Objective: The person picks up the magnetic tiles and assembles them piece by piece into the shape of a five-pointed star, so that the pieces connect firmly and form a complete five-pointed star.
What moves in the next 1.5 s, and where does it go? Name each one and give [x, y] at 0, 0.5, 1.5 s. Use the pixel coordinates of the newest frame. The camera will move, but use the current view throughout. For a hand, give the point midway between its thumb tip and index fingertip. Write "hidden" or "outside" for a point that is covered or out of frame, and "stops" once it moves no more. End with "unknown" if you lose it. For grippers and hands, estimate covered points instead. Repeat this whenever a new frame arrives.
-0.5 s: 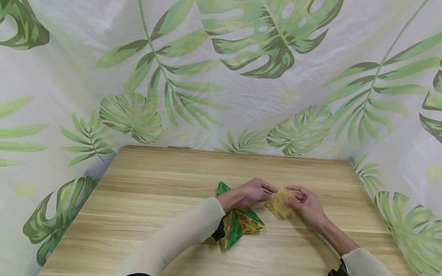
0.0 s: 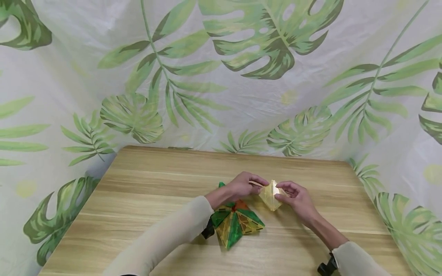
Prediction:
yellow magnetic tile piece: [271, 195] [259, 192] [247, 197]
left hand: [256, 187] [246, 182] [238, 187]
right hand: [267, 190] [257, 191] [246, 197]

